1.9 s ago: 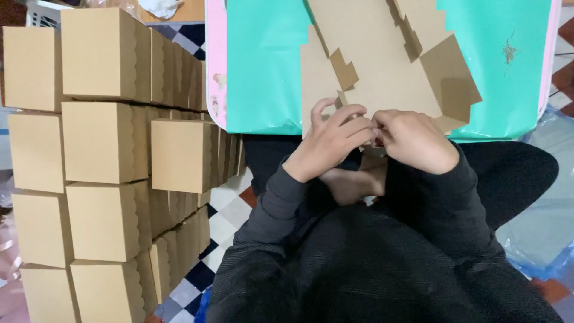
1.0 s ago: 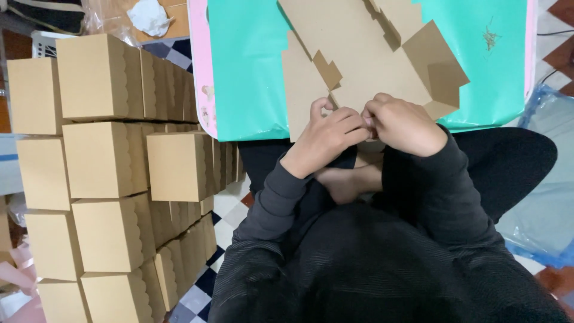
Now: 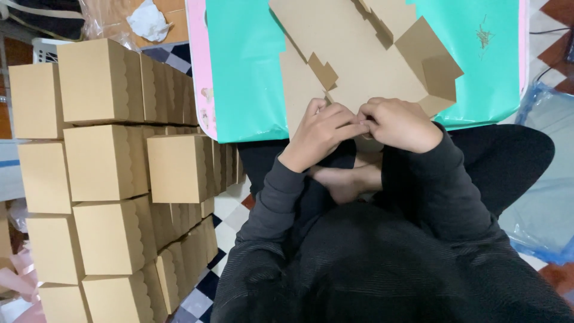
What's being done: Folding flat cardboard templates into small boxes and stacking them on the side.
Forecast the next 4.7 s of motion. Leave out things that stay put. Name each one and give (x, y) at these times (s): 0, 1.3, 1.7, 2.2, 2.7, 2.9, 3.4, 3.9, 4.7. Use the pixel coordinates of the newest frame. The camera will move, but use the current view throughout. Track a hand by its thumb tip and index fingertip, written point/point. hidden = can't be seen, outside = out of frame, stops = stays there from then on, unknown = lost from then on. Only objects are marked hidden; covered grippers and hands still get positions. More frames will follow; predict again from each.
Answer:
brown cardboard box template with scalloped lid: (359, 61) (354, 50) (354, 52) (349, 61) (336, 68) (336, 68) (333, 64) stops
left hand: (359, 125)/(360, 131) (323, 120)/(326, 104) (371, 142)/(373, 115) (345, 145)/(359, 130) (337, 145)/(350, 133) (345, 148)/(346, 131) (346, 142)/(349, 126) (351, 143)/(355, 120) (356, 143)/(356, 119)
right hand: (364, 123)/(368, 128) (406, 118)/(411, 105) (420, 117)/(421, 116) (389, 140)/(387, 139) (368, 141)/(365, 146) (366, 137)/(366, 144) (369, 131)/(372, 145) (373, 130)/(378, 142) (372, 129)/(367, 131)

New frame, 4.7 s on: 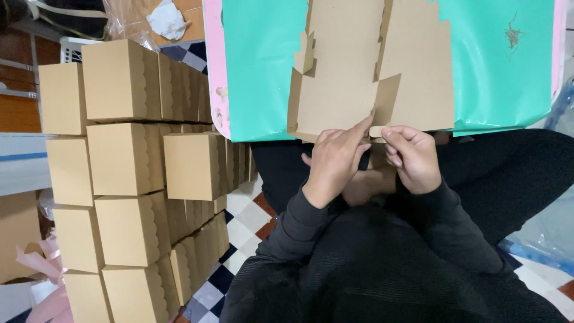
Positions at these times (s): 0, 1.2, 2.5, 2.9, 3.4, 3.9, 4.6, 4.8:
brown cardboard box template with scalloped lid: (344, 61) (343, 62) (346, 63) (346, 65) (347, 64) (352, 57) (371, 60) (374, 54)
left hand: (368, 144)/(369, 120) (362, 133)/(358, 138) (358, 127)/(359, 131) (361, 126)/(359, 130) (357, 129)/(359, 131) (302, 91)/(284, 68) (316, 89)/(302, 66) (320, 62)/(313, 50)
right hand: (385, 130)/(381, 133) (381, 131)/(375, 135) (377, 133)/(374, 132) (378, 135)/(375, 134) (371, 137)/(373, 137) (393, 118)/(395, 120) (456, 95)/(446, 69) (445, 28)/(434, 40)

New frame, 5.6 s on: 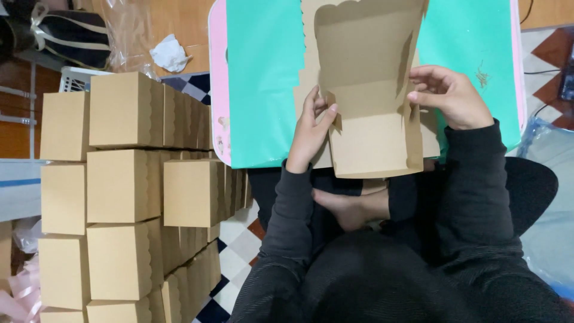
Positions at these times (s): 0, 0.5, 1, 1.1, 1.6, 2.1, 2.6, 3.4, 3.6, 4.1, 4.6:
brown cardboard box template with scalloped lid: (371, 94) (376, 106) (377, 106) (378, 104) (374, 114) (371, 112) (357, 115) (366, 115) (374, 113) (376, 108) (382, 113)
left hand: (333, 107)/(316, 87) (330, 125)/(333, 104) (337, 109)/(338, 115) (337, 110)/(338, 115) (337, 109)/(330, 88) (331, 122)/(323, 104) (333, 123)/(315, 106) (344, 144)/(335, 132) (354, 145)/(341, 132) (338, 146)/(336, 128) (347, 150)/(331, 140)
right hand: (410, 98)/(410, 76) (411, 92)/(420, 78) (412, 102)/(415, 101) (409, 100)/(412, 95) (409, 104)/(415, 109) (414, 115)/(415, 112) (382, 132)/(366, 108) (375, 135)/(365, 108) (366, 138)/(357, 138) (347, 138)/(344, 139) (349, 140)/(349, 144)

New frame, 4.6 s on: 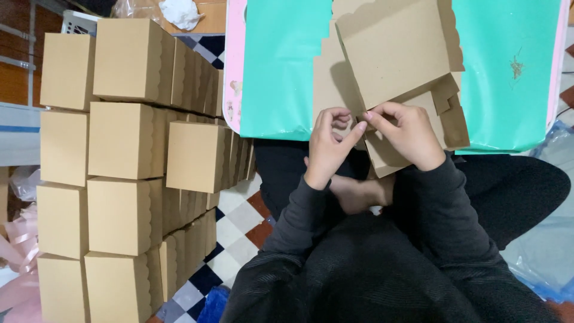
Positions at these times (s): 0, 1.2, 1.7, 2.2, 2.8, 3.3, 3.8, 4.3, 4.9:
brown cardboard box template with scalloped lid: (408, 90) (434, 99) (433, 99) (430, 101) (428, 104) (423, 107) (421, 103) stops
left hand: (365, 126)/(348, 114) (377, 136)/(373, 142) (375, 137)/(373, 141) (369, 132)/(369, 136) (388, 140)/(357, 118) (388, 137)/(375, 130) (392, 139)/(379, 130) (382, 129)/(378, 124) (381, 145)/(392, 136)
right hand: (368, 115)/(367, 120) (398, 129)/(396, 131) (392, 132)/(393, 127) (386, 128)/(381, 131) (389, 135)/(384, 133) (389, 134)/(385, 134) (393, 127)/(394, 130) (387, 130)/(391, 129) (389, 134)/(387, 132)

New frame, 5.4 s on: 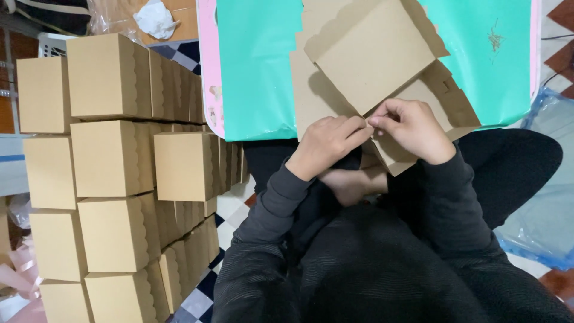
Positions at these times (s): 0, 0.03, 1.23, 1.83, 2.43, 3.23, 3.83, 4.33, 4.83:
brown cardboard box template with scalloped lid: (395, 83) (393, 83) (380, 91) (381, 90) (387, 73) (397, 92) (363, 84) (354, 86) (351, 88)
left hand: (364, 129)/(365, 131) (364, 130)/(364, 131) (357, 133)/(360, 141) (357, 138)/(352, 144) (338, 142)/(340, 138) (372, 155)/(340, 112) (373, 129)/(373, 116) (366, 122)/(366, 121) (365, 124)/(364, 128)
right hand: (373, 121)/(372, 123) (372, 121)/(372, 123) (377, 156)/(372, 128) (381, 161)/(382, 157) (389, 138)/(396, 122) (450, 111)/(447, 100) (363, 154)/(382, 121) (376, 142)/(379, 138) (375, 141)/(374, 146)

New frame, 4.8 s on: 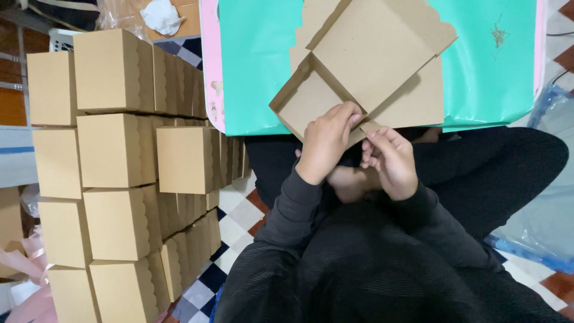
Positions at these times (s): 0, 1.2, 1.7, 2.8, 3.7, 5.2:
left hand: (358, 115)/(358, 120) (356, 113)/(361, 119) (360, 116)/(366, 117) (360, 121)/(357, 125) (359, 121)/(353, 125) (354, 142)/(355, 94)
right hand: (370, 134)/(370, 139) (366, 125)/(372, 137) (365, 124)/(372, 136) (378, 124)/(374, 122) (366, 111)/(368, 124) (373, 109)/(376, 125)

